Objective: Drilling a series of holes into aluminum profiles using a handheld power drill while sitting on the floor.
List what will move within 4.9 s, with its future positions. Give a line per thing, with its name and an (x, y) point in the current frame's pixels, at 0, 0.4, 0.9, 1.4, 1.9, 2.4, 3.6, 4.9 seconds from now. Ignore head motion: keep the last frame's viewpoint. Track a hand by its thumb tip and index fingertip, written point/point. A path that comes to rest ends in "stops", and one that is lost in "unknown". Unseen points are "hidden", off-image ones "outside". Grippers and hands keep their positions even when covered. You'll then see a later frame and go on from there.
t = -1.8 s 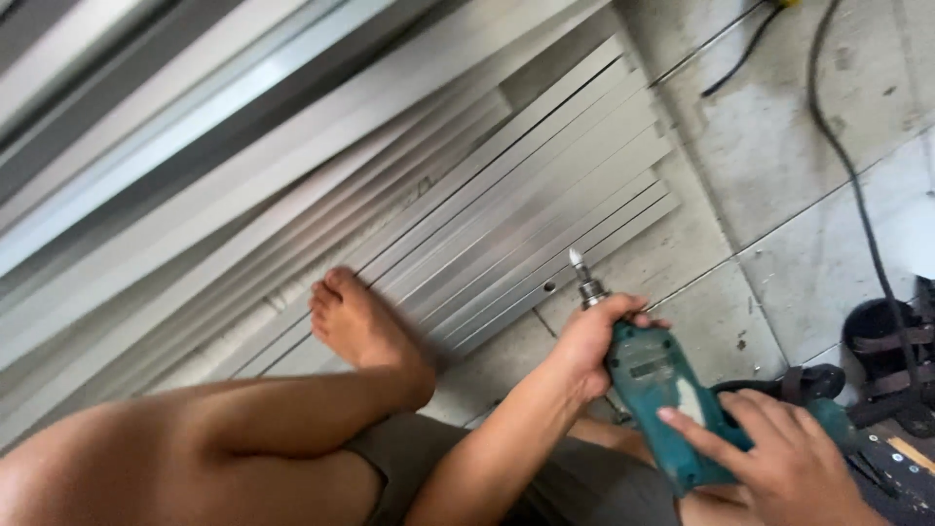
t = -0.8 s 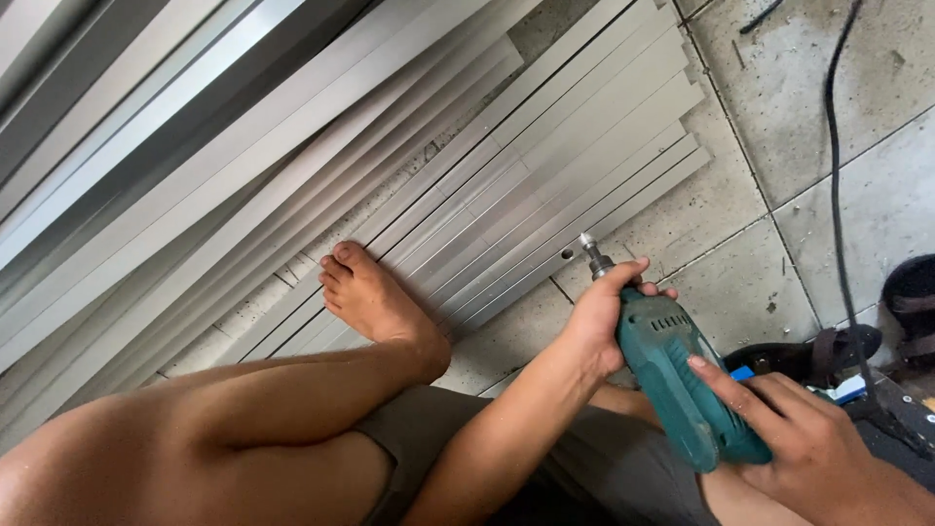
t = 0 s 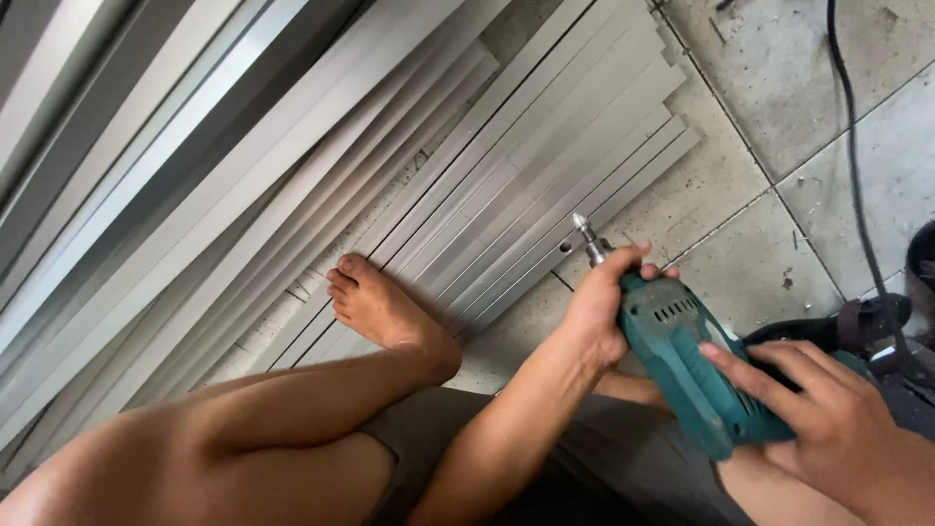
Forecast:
teal corded power drill: (684, 354) (683, 325) (671, 324) (668, 321) (659, 329) (653, 329) (648, 318) (657, 323)
left hand: (638, 248)/(638, 257) (639, 244)/(682, 255) (626, 250)/(659, 256) (618, 246)/(640, 250) (626, 259)/(640, 248) (615, 259)/(638, 242) (613, 253)/(649, 253) (619, 255)/(641, 255)
right hand: (751, 449)/(710, 355) (746, 410)/(728, 317) (738, 409)/(713, 320) (750, 413)/(708, 314) (739, 402)/(676, 311) (733, 400)/(666, 311) (731, 385)/(655, 298) (724, 402)/(676, 310)

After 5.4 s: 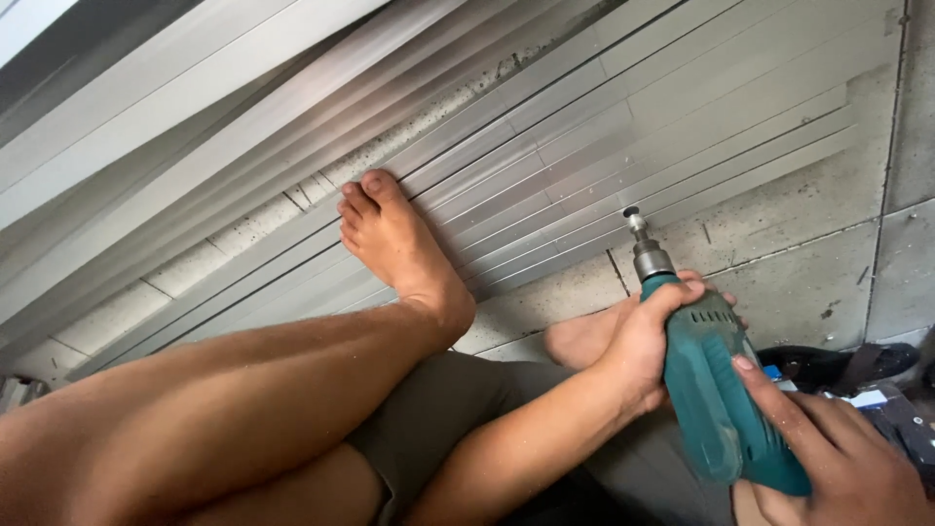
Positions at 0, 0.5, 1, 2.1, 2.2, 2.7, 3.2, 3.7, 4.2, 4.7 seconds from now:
teal corded power drill: (710, 377) (708, 366) (704, 377) (722, 335) (721, 338) (710, 337) stops
thin metal sliver: hidden hidden hidden hidden hidden hidden (807, 208) (790, 194) (781, 187) (853, 159)
left hand: (692, 291)/(699, 279) (687, 281)/(704, 279) (680, 292)/(700, 284) (750, 325)/(730, 259) (749, 322)/(733, 253) (746, 333)/(735, 285) (752, 342)/(747, 289) (747, 334)/(739, 286) (750, 335)/(742, 286) (750, 339)/(745, 293)
right hand: (765, 474)/(740, 374) (759, 466)/(729, 361) (758, 469)/(729, 375) outside outside (828, 229)/(855, 202) (795, 227)/(834, 206) (803, 233)/(839, 199) (782, 215)/(813, 192) (851, 227)/(884, 204)

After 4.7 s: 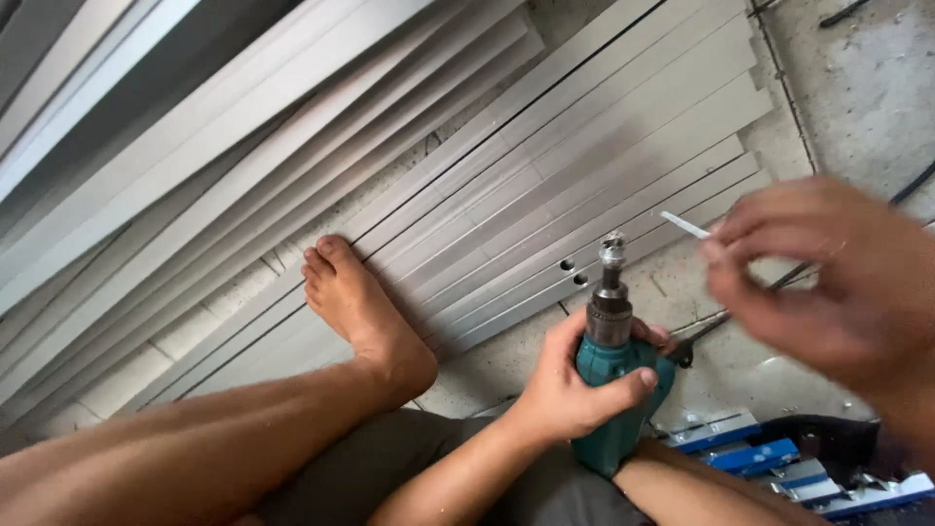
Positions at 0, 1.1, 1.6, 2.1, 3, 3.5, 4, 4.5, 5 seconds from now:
teal corded power drill: (614, 386) (613, 389) (611, 391) (608, 389) (628, 393) (643, 398) (645, 405) (679, 450) (645, 407)
thin metal sliver: (687, 225) hidden (513, 291) (513, 291) (513, 291) hidden hidden hidden hidden
left hand: (645, 382)/(643, 339) (646, 386)/(642, 342) (641, 389)/(638, 343) (639, 388)/(637, 346) (645, 355)/(631, 326) (678, 419)/(667, 365) (678, 425)/(667, 365) (639, 360)/(658, 356) (616, 333)/(642, 331)
right hand: (714, 281)/(730, 262) (693, 211)/(721, 169) (637, 262)/(631, 244) (749, 118)/(748, 87) (731, 313)/(700, 282) (525, 286)/(535, 282) (582, 275)/(595, 276) outside/(744, 450) (703, 519)/(687, 410)

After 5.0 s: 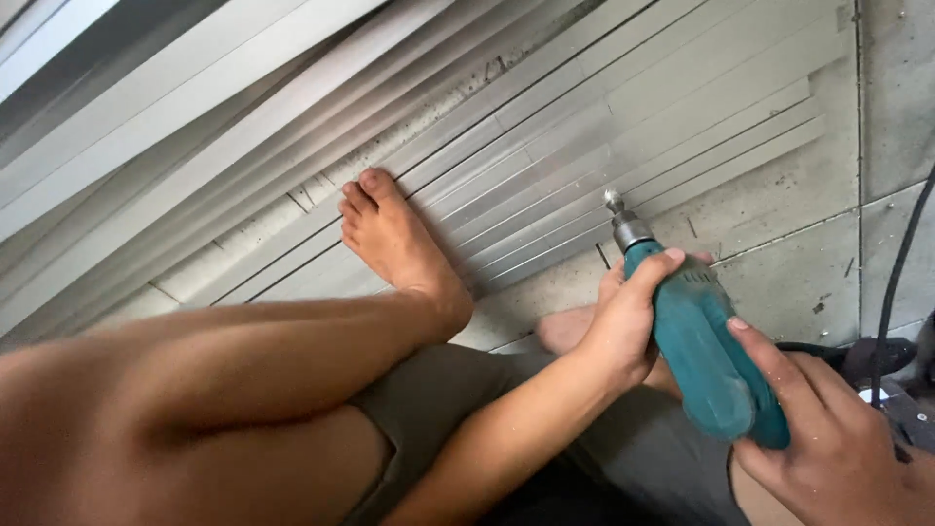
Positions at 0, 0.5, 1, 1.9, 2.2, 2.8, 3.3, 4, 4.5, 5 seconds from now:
teal corded power drill: (695, 330) (695, 335) (700, 337) (692, 343) (685, 338) (686, 335) (683, 334) (677, 331) (674, 323) (679, 330)
left hand: (673, 257)/(693, 257) (669, 258)/(677, 262) (673, 259)/(681, 261) (664, 260)/(700, 264) (647, 257)/(697, 257) (648, 251)/(697, 254) (645, 251)/(681, 251) (634, 248)/(694, 250) (637, 244)/(681, 249) (647, 251)/(679, 255)
right hand: (746, 432)/(740, 328) (747, 443)/(738, 338) (759, 440)/(742, 345) (749, 440)/(725, 333) (751, 430)/(708, 319) (743, 425)/(712, 312) (746, 421)/(709, 309) (748, 423)/(693, 309) (735, 428)/(695, 305) (736, 426)/(703, 324)

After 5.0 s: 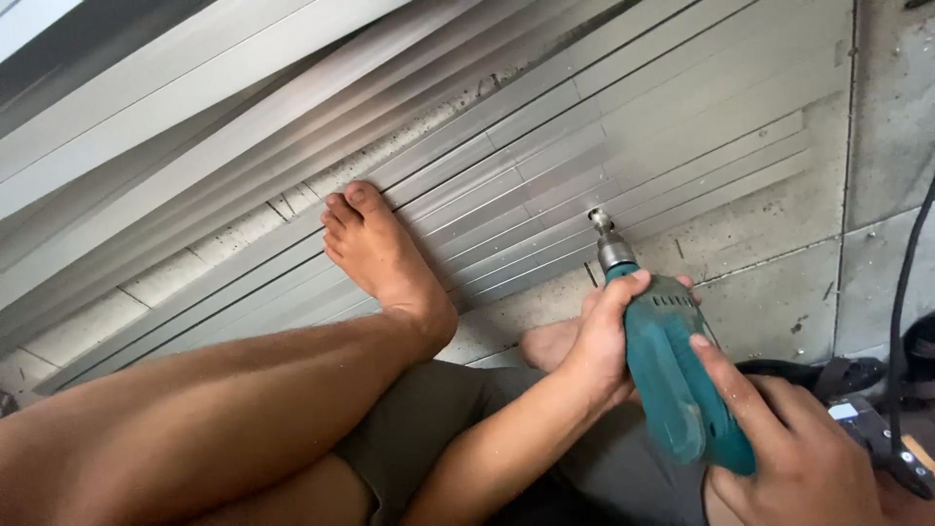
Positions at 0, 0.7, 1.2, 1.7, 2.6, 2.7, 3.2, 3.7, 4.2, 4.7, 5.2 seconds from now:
teal corded power drill: (673, 359) (684, 346) (688, 342) (690, 342) (701, 344) (690, 344) (689, 337) stops
left hand: (641, 279)/(673, 281) (654, 260)/(679, 262) (657, 257)/(671, 257) (652, 255)/(692, 262) (660, 253)/(674, 249) (650, 253)/(668, 250) (646, 246)/(671, 237) (651, 242)/(674, 249) (656, 246)/(678, 249) (651, 241)/(666, 246) (655, 248)/(669, 248)
right hand: (731, 457)/(698, 354) (737, 446)/(723, 346) (739, 432)/(725, 336) (745, 443)/(718, 325) (765, 448)/(729, 325) (744, 432)/(712, 324) (750, 432)/(710, 311) (731, 443)/(718, 304) (740, 436)/(725, 325) (716, 420)/(724, 314) (732, 431)/(725, 323)

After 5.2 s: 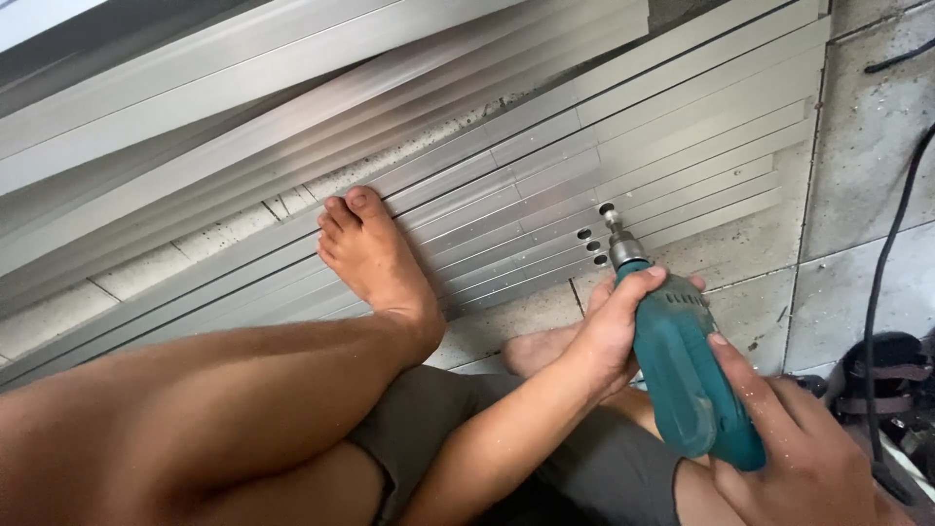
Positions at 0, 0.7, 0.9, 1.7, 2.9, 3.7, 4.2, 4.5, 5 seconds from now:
teal corded power drill: (682, 351) (674, 350) (674, 349) (679, 347) (673, 352) (666, 350) (663, 344) stops
left hand: (655, 273)/(663, 274) (648, 271)/(667, 279) (648, 271)/(662, 280) (651, 267)/(660, 268) (637, 268)/(671, 269) (629, 266)/(651, 264) (623, 261)/(680, 265) stops
right hand: (716, 444)/(717, 344) (688, 435)/(704, 339) (686, 436)/(701, 338) (700, 437)/(713, 343) (710, 454)/(706, 319) (702, 437)/(697, 317) (717, 430)/(690, 312) (717, 440)/(699, 309) (702, 438)/(695, 307)

